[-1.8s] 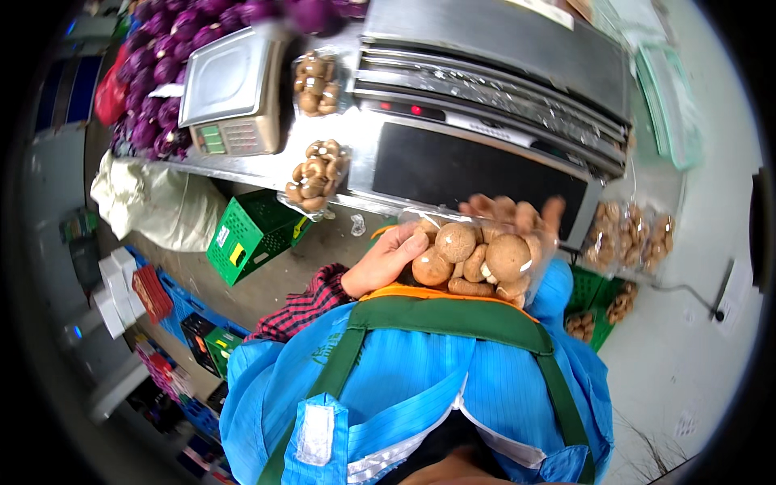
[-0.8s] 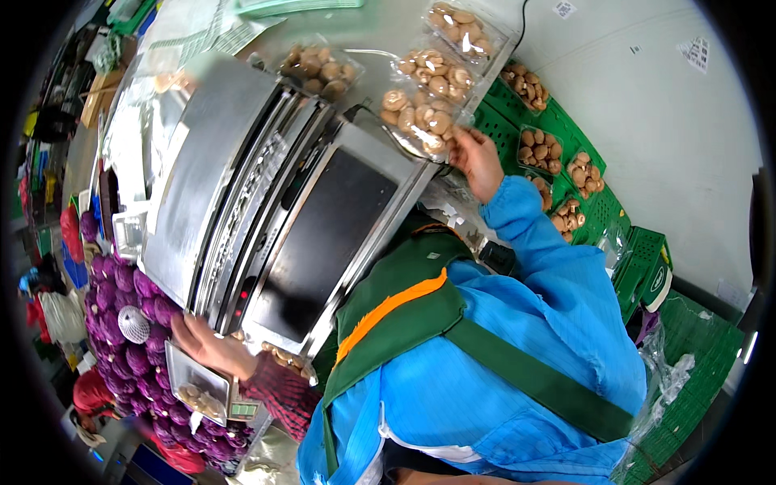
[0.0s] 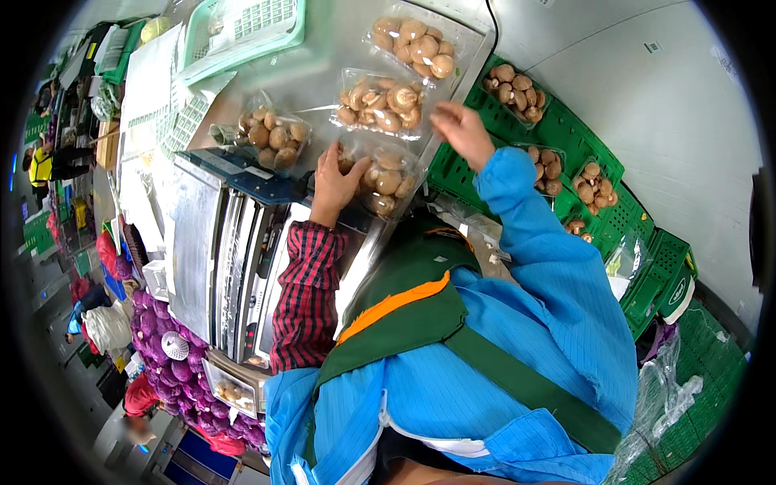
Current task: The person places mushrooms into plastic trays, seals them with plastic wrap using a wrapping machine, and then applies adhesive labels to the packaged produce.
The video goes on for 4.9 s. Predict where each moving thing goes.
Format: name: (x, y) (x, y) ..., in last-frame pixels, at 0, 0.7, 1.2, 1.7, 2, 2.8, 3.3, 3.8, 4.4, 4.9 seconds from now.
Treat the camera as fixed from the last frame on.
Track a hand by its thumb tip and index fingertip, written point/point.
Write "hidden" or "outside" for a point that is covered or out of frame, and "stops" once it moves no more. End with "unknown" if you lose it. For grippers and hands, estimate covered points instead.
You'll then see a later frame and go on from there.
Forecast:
clear tray of brown mushrooms: (530, 228) (530, 228) (530, 228) (530, 228) (521, 226) (227, 328) (188, 287) stops
clear plastic wrap film: (246, 266) (246, 266) (246, 266) (246, 266) (246, 266) (246, 266) (246, 266) (246, 280) (190, 319) (238, 310)
left hand: (366, 162)/(335, 143) (365, 167)/(336, 150) (457, 218)/(456, 200) (484, 247)/(481, 241) (489, 242)/(487, 236) (236, 346)/(214, 331) (199, 309)/(187, 295) (226, 331)/(221, 326) (187, 382)/(174, 368) (229, 367)/(230, 370)
right hand: (432, 118)/(434, 107) (430, 42)/(445, 20) (489, 232)/(490, 223) (555, 212)/(555, 204) (539, 203)/(535, 197) (249, 268)/(241, 256) (203, 248)/(201, 234) (227, 256)/(229, 247) (123, 292)/(109, 264) (220, 283)/(220, 282)

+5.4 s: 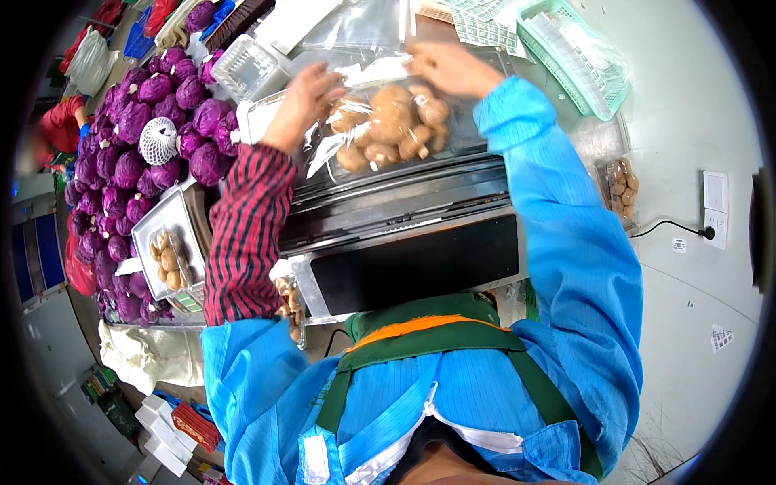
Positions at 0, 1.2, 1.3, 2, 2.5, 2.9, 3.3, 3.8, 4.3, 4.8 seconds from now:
clear tray of brown mushrooms: (388, 126) (425, 290) (424, 299) (456, 353) (497, 353) (566, 282) stops
clear tray of brown mushrooms: (579, 312) (579, 312) (579, 312) (579, 312) (579, 312) (579, 312) (566, 307) (573, 325) (570, 278) (371, 122)
clear plastic wrap film: (382, 103) (406, 183) stops
left hand: (331, 83)/(330, 67) (342, 288)/(357, 301) (319, 291)/(335, 295) (446, 333)/(440, 298) (470, 346)/(476, 336) (554, 286)/(557, 274) (536, 300)/(528, 297) (549, 321)/(555, 310) (522, 300)/(526, 279) (324, 170)/(316, 146)
right hand: (410, 55)/(410, 51) (491, 249)/(484, 255) (512, 253)/(506, 251) (452, 321)/(427, 316) (585, 348)/(565, 335) (567, 333)/(568, 332) (559, 327)/(561, 325) (562, 346)/(568, 338) (588, 298)/(592, 283) (438, 134)/(439, 118)

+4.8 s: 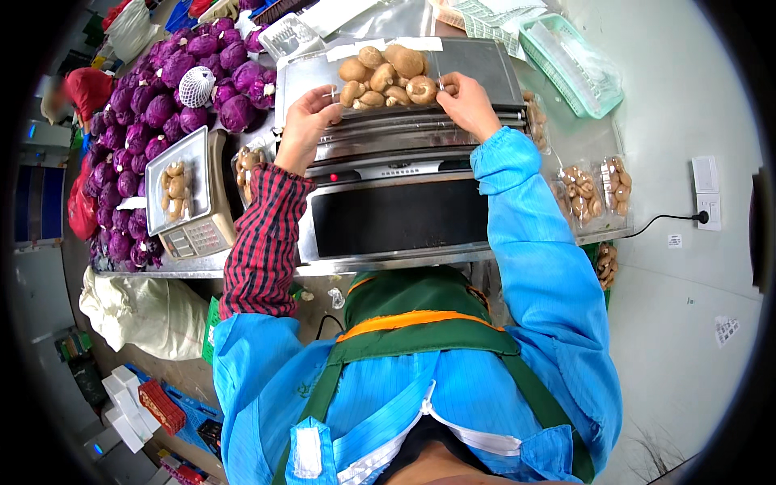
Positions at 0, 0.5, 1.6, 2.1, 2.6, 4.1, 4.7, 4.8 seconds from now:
clear tray of brown mushrooms: (386, 78) (398, 80) (394, 87) (411, 209) (406, 234) (545, 315) (558, 308) (558, 308)
clear plastic wrap film: (394, 136) (401, 137) (392, 87) (419, 172) (402, 144) stops
left hand: (340, 107)/(337, 91) (324, 146)/(308, 141) (351, 57)/(355, 69) (358, 175)/(385, 193) (342, 240)/(356, 254) (529, 296)/(528, 303) (574, 295)/(565, 288) (587, 262)/(588, 247)
right hand: (440, 93)/(442, 85) (487, 136)/(503, 136) (425, 51)/(423, 55) (463, 178)/(442, 193) (471, 195)/(465, 198) (567, 310)/(556, 303) (595, 288)/(593, 287) (599, 284)/(598, 281)

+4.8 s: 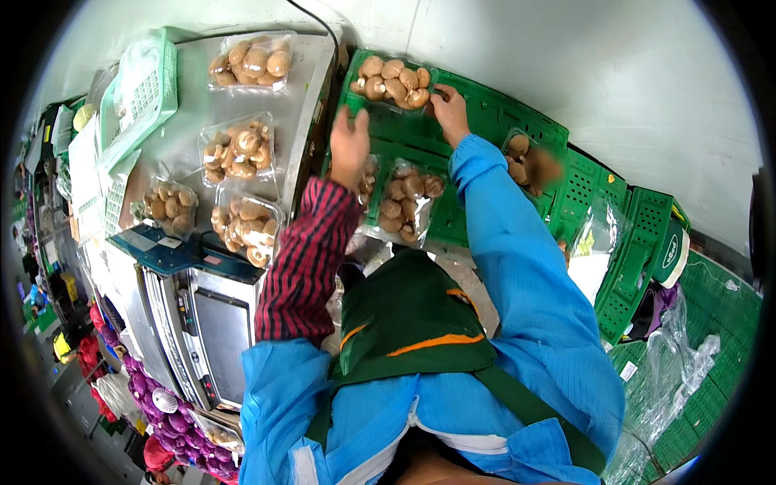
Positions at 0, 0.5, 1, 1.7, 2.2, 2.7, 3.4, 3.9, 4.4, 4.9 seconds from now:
clear tray of brown mushrooms: (392, 82) (417, 92) (158, 305) (142, 339) (142, 339) (142, 339) (206, 378) (242, 368) (280, 368) (285, 400)
clear plastic wrap film: (186, 330) (186, 330) (186, 330) (186, 330) (186, 338) (118, 368) (194, 337) (189, 322) stops
left hand: (368, 124)/(353, 109) (375, 108)/(375, 104) (182, 344)/(173, 335) (165, 377)/(164, 369) (190, 392)/(186, 382) (127, 425)/(121, 423) (188, 388)/(203, 374) (240, 393)/(251, 391) (289, 367)/(298, 353) (255, 409)/(273, 381)
right hand: (431, 92)/(432, 88) (469, 94)/(466, 89) (166, 238)/(167, 232) (135, 298)/(140, 287) (152, 315)/(152, 311) (67, 349)/(65, 348) (174, 345)/(194, 351) (214, 326)/(221, 324) (258, 366)/(265, 366) (231, 365)/(236, 391)

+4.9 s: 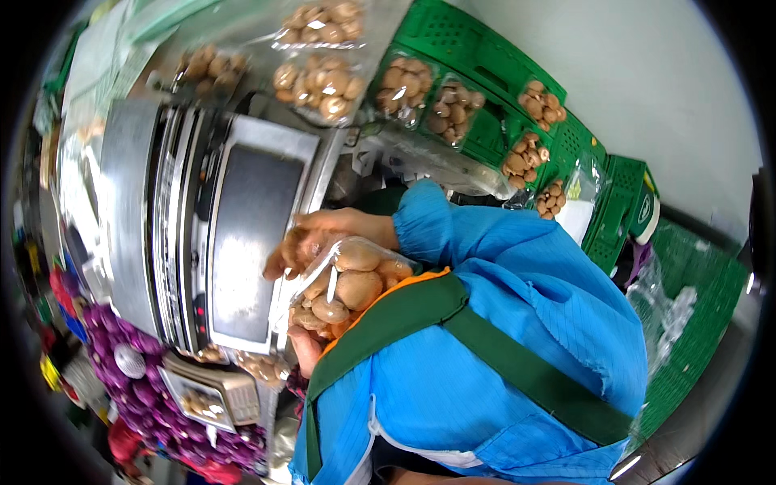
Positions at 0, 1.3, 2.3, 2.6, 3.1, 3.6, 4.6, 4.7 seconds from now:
clear tray of brown mushrooms: (348, 289) (443, 32) stops
clear tray of brown mushrooms: (541, 104) (533, 109) (176, 209) (119, 254) (118, 250) (119, 245) (113, 262) (113, 262)
clear plastic wrap film: (187, 231) (187, 231) (187, 231) (187, 231) (187, 231) (187, 231) (187, 253) (170, 261)
left hand: (283, 330)/(301, 294) (511, 97)/(504, 85) (193, 274)/(171, 265) (135, 299)/(125, 295) (140, 323)/(133, 323) (118, 259)/(102, 255) (182, 336)/(180, 317) (167, 349)/(166, 336)
right hand: (298, 217)/(293, 266) (554, 123)/(559, 121) (207, 130)/(173, 119) (123, 198)/(105, 196) (141, 169)/(136, 144) (105, 225)/(93, 216) (147, 196)/(146, 203) (127, 201)/(127, 215)

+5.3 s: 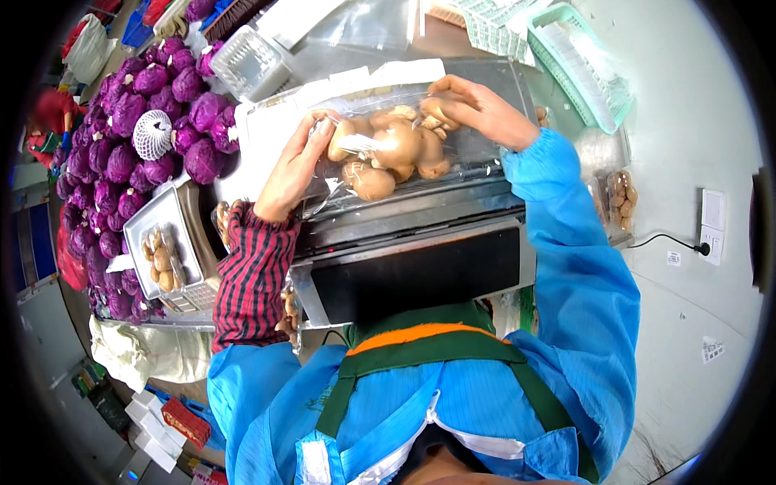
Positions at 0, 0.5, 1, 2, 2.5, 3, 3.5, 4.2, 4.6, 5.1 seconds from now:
clear tray of brown mushrooms: (390, 147) (425, 284) (424, 310) (499, 374) (594, 345) (594, 306) (599, 304) (599, 304) hidden hidden
clear tray of brown mushrooms: (543, 372) (543, 372) (543, 372) (543, 372) (543, 372) (543, 371) (543, 371) (607, 348) (509, 224) (389, 138)
clear plastic wrap film: (382, 139) (418, 228) (400, 196) stops
left hand: (324, 125)/(345, 117) (360, 245)/(389, 262) (343, 308)/(357, 317) (419, 342)/(428, 322) (543, 358)/(555, 333) (541, 353)/(540, 341) (523, 366)/(518, 363) (573, 317)/(574, 309) (436, 235)/(429, 204) (314, 164)/(316, 148)
right hand: (439, 107)/(422, 93) (469, 251)/(448, 253) (494, 266)/(482, 272) (554, 333)/(527, 355) (583, 342)/(581, 329) (591, 304)/(587, 304) (548, 366)/(543, 361) (605, 342)/(601, 338) (550, 200)/(542, 192) (457, 131)/(457, 135)

